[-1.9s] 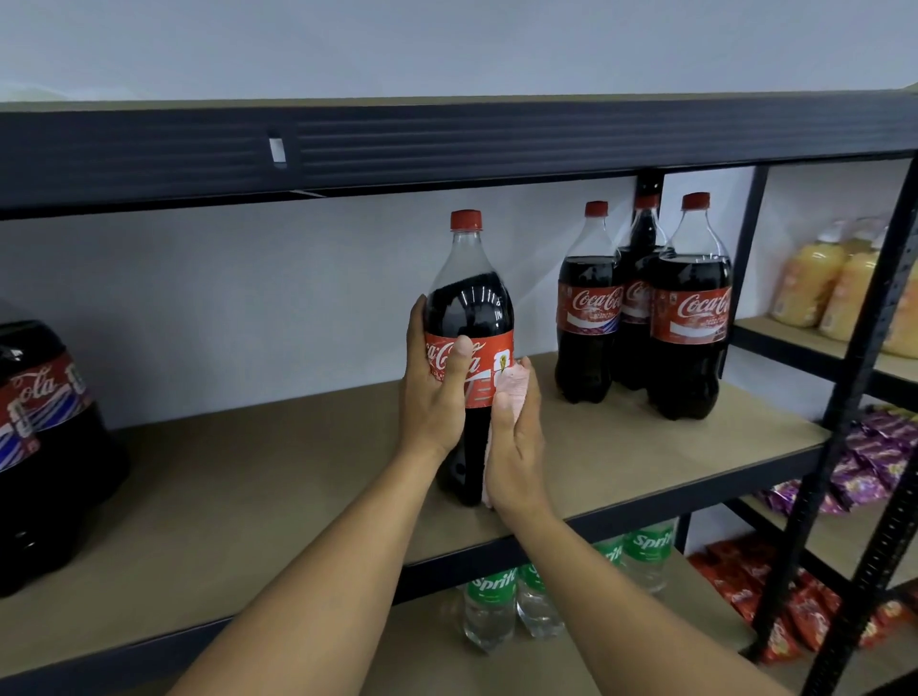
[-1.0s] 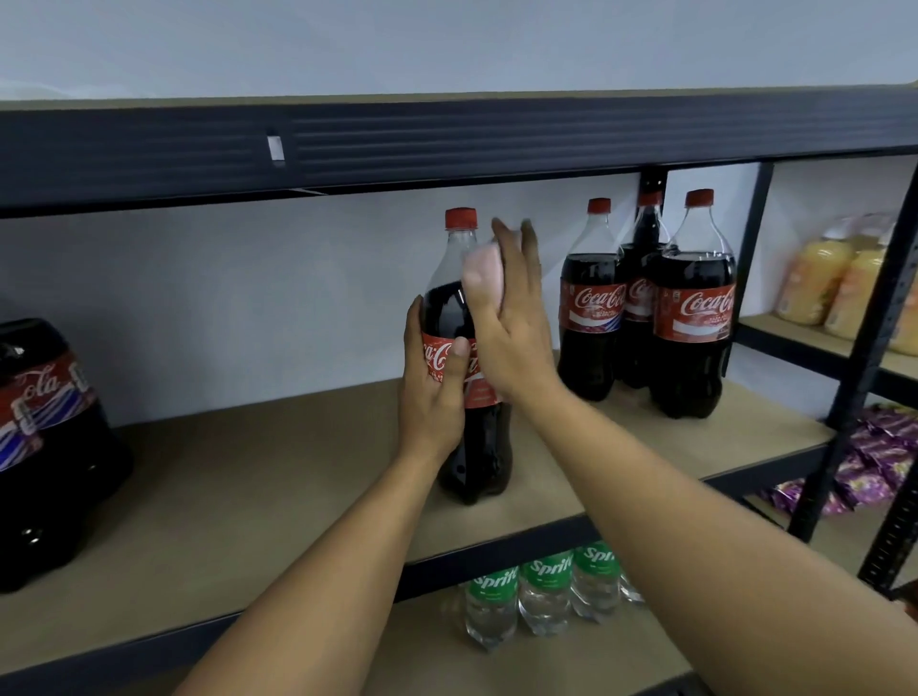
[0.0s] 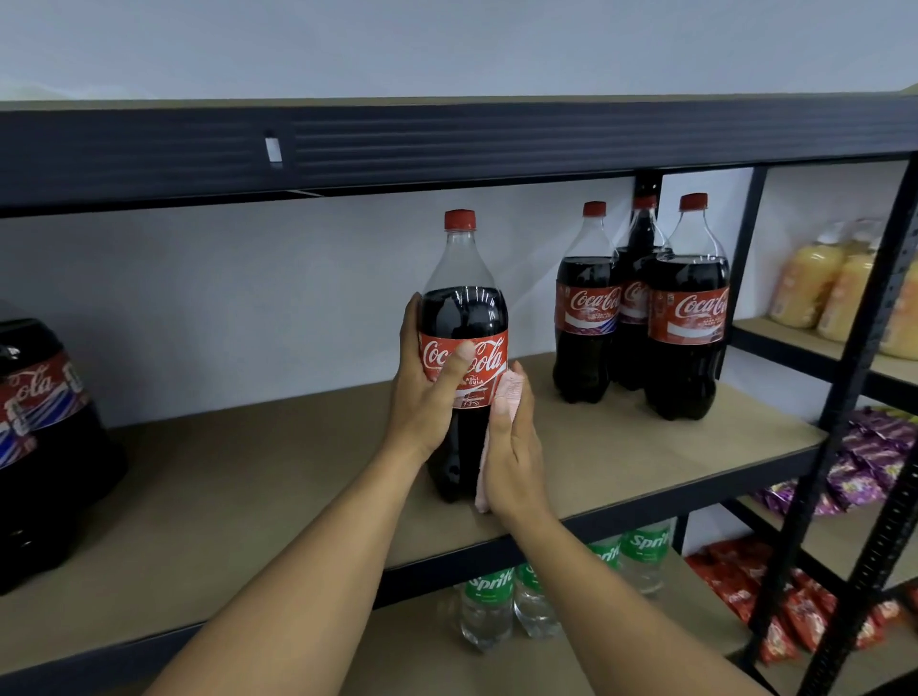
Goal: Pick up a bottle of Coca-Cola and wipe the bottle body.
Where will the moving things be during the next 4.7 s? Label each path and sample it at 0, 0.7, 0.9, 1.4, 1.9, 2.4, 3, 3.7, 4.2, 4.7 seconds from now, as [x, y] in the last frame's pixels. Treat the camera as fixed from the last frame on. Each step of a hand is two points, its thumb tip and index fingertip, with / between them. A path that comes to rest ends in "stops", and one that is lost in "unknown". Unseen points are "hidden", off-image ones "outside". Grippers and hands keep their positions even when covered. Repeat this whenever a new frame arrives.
Coca-Cola bottle with red label: [463, 359] [461, 357] [457, 357] [462, 357] [528, 362] [589, 394] [597, 396] [586, 389] [581, 382] [562, 376]
pink cloth: [501, 416] [504, 405] [503, 322] [501, 422] [587, 330] [686, 280] [692, 288] [685, 278] [677, 270] [657, 243]
left hand: [471, 339]/[420, 295] [450, 333]/[418, 299] [450, 332]/[416, 299] [455, 335]/[416, 300] [544, 355]/[510, 292] [619, 409]/[590, 315] [636, 422]/[594, 322] [614, 399]/[584, 316] [611, 393]/[572, 313] [590, 378]/[547, 307]
right hand: [504, 391]/[513, 358] [497, 368]/[484, 350] [483, 293]/[497, 270] [506, 383]/[496, 363] [602, 288]/[622, 265] [709, 243]/[705, 238] [712, 256]/[710, 246] [678, 241]/[679, 234] [665, 235]/[661, 228] [644, 219]/[648, 205]

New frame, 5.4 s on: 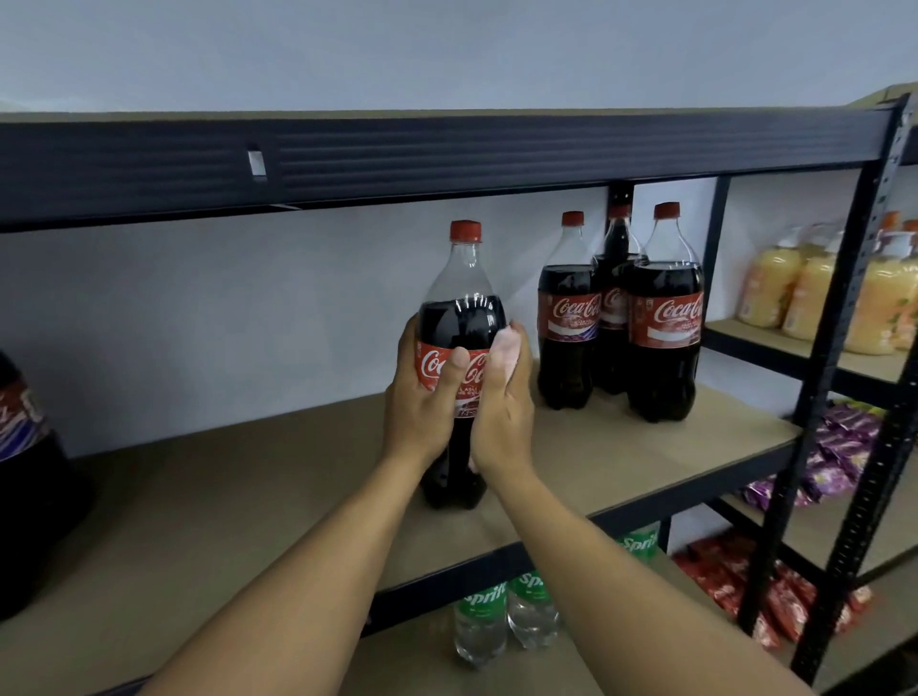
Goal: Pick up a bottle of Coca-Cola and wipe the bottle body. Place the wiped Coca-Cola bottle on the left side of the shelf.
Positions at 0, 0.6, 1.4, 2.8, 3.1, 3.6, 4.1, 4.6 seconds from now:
Coca-Cola bottle with red label: [460, 369] [447, 367] [402, 373] [95, 404] [92, 401] [90, 399] [92, 398] [80, 401]
pink cloth: [502, 362] [549, 417] [537, 440] stops
left hand: [461, 345]/[432, 305] [449, 345]/[422, 311] [402, 412]/[370, 364] [101, 467]/[49, 435] [100, 471]/[50, 440] [106, 474]/[49, 446] [117, 476]/[53, 448] [144, 482]/[121, 474]
right hand: [502, 345]/[504, 319] [512, 393]/[526, 372] [411, 418]/[430, 377] [119, 465]/[157, 414] [129, 472]/[157, 418] [141, 473]/[165, 419] [147, 472]/[168, 426] [200, 449]/[218, 422]

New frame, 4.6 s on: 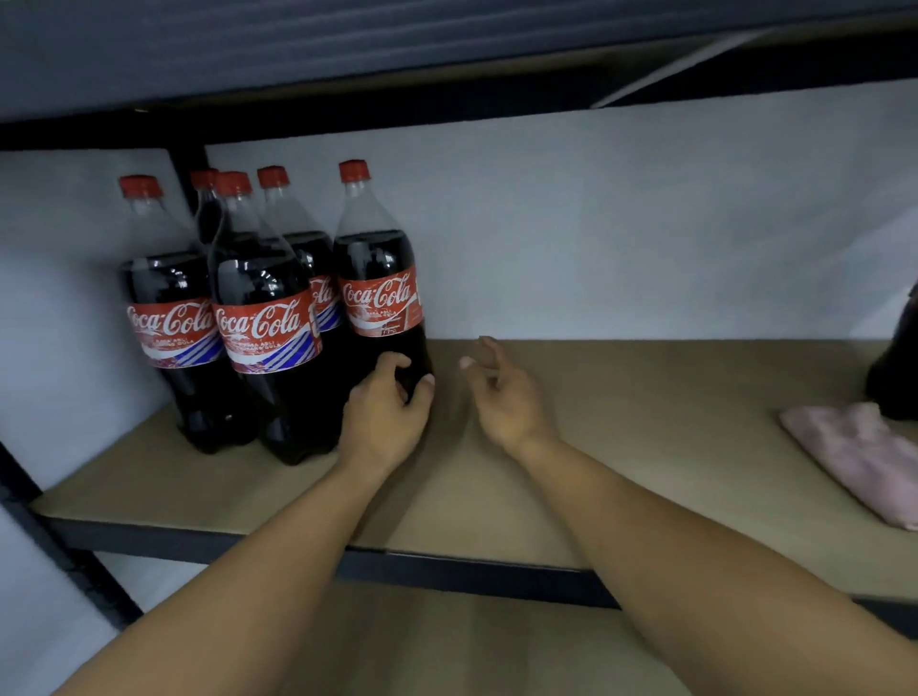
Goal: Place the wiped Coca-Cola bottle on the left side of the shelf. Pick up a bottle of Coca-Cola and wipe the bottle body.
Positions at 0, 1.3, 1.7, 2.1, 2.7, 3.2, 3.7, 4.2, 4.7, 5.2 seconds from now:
Coca-Cola bottle with blue-striped label: [902, 359] outside outside outside outside outside outside outside stops
pink cloth: [861, 456] [861, 456] [861, 456] [861, 456] [861, 466] [865, 389] [808, 405] [833, 416] [905, 253] outside
left hand: [429, 375]/[410, 362] outside outside outside/[874, 225] outside/[870, 251] outside/[857, 250] outside/[849, 252] outside/[869, 249] outside/[854, 240] outside/[846, 240]
right hand: [473, 357]/[485, 334] outside outside outside outside outside outside outside outside outside

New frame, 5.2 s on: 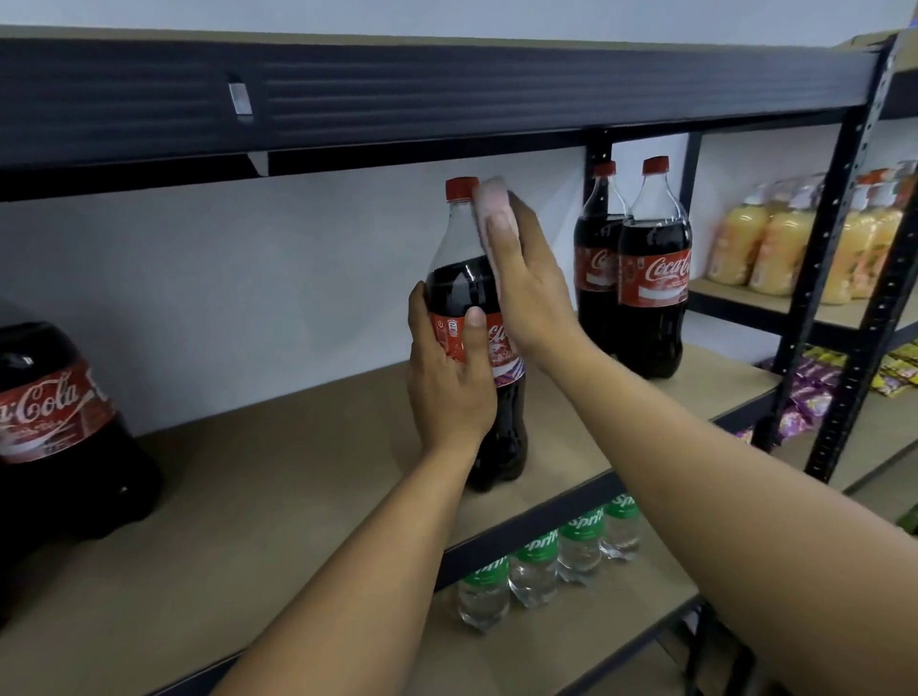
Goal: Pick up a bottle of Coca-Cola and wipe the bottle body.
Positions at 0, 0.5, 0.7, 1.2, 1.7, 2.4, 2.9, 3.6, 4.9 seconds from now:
pink cloth: [493, 222] [524, 337] [497, 224] [523, 340] [518, 353] [519, 384] [518, 385] [519, 380] [513, 398]
left hand: [472, 306]/[428, 276] [465, 316]/[420, 281] [477, 326]/[418, 285] [486, 319]/[428, 281] [466, 312]/[432, 281] [475, 322]/[419, 284] [493, 319]/[429, 284] [474, 323]/[418, 288] [486, 330]/[416, 289]
right hand: [498, 212]/[501, 188] [516, 291]/[520, 273] [499, 207]/[501, 186] [519, 284]/[495, 282] [519, 329]/[495, 318] [526, 366]/[506, 346] [517, 368]/[529, 331] [524, 345]/[505, 329] [524, 367]/[510, 339]

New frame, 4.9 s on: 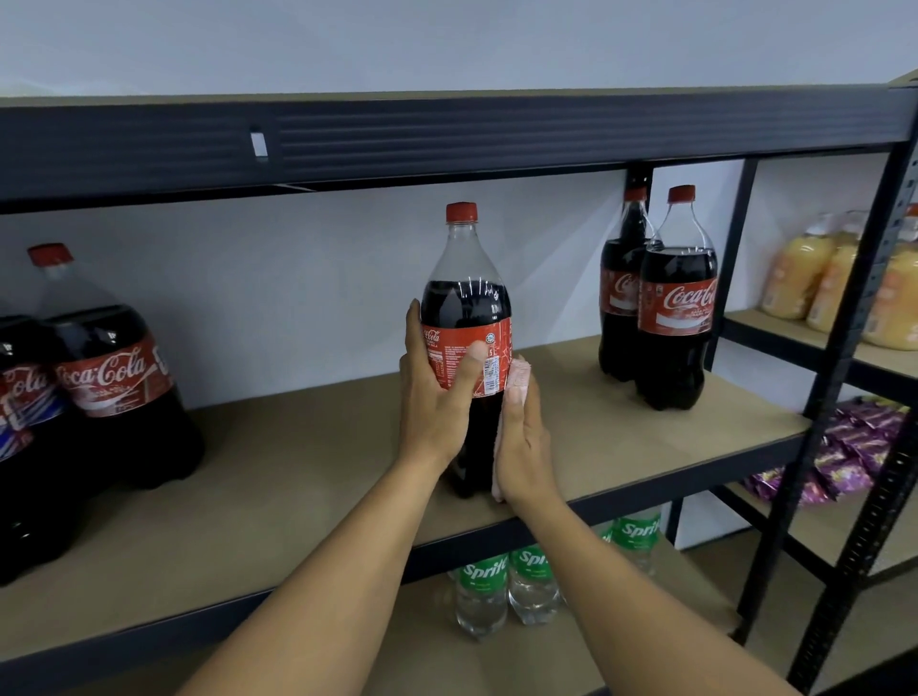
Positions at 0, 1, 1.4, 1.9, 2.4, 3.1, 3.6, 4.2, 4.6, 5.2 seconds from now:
pink cloth: [511, 409] [498, 277] [511, 401] [511, 343] [509, 404] [468, 238] [495, 271] [495, 302] [500, 368] [500, 409]
left hand: [477, 342]/[423, 298] [466, 334]/[425, 296] [458, 335]/[424, 298] [464, 338]/[421, 300] [470, 347]/[407, 301] [453, 339]/[414, 305] [455, 339]/[412, 303] [454, 343]/[411, 303] [453, 340]/[411, 305] [470, 348]/[400, 300]
right hand: [517, 380]/[512, 352] [493, 256]/[504, 229] [510, 367]/[487, 355] [510, 329]/[494, 312] [509, 384]/[505, 352] [462, 234]/[482, 200] [492, 238]/[497, 226] [481, 277]/[491, 255] [499, 348]/[486, 333] [504, 385]/[507, 354]

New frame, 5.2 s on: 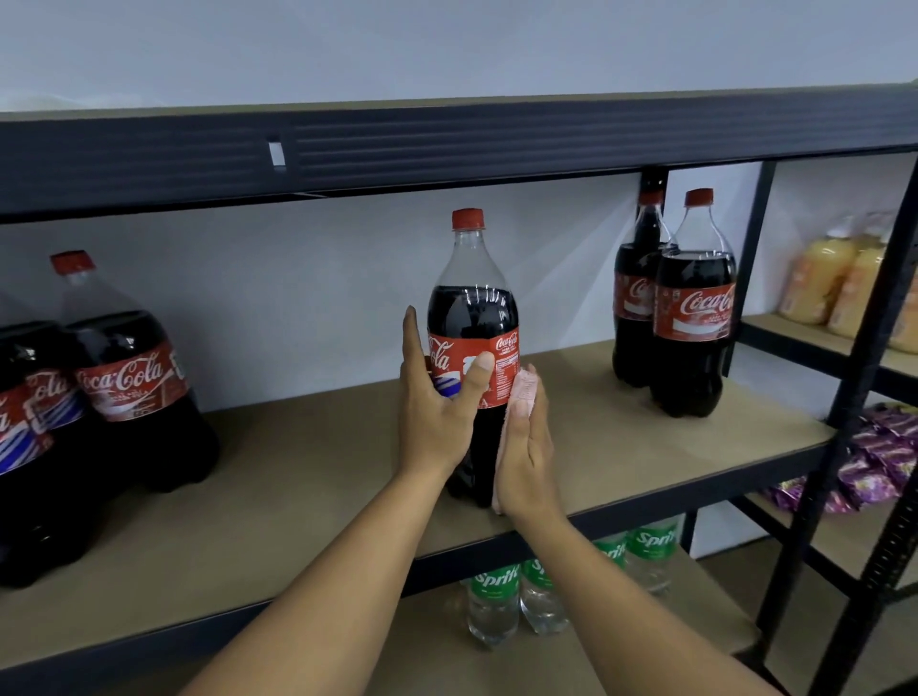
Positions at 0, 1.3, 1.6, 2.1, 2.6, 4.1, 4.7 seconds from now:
Coca-Cola bottle with blue-striped label: [473, 360] [474, 361] [471, 363] [477, 360] [476, 360] [477, 362] [523, 358]
pink cloth: [515, 416] [520, 400] [488, 248] [517, 412] [518, 414] [493, 245] [566, 363]
left hand: [485, 355]/[414, 306] [475, 349]/[430, 307] [452, 346]/[421, 311] [461, 353]/[428, 310] [478, 349]/[435, 307] [458, 343]/[430, 310] [533, 349]/[491, 295]
right hand: [519, 392]/[522, 360] [520, 364]/[495, 355] [493, 243]/[496, 211] [524, 387]/[514, 357] [523, 389]/[522, 361] [499, 248]/[500, 219] [585, 325]/[590, 292]

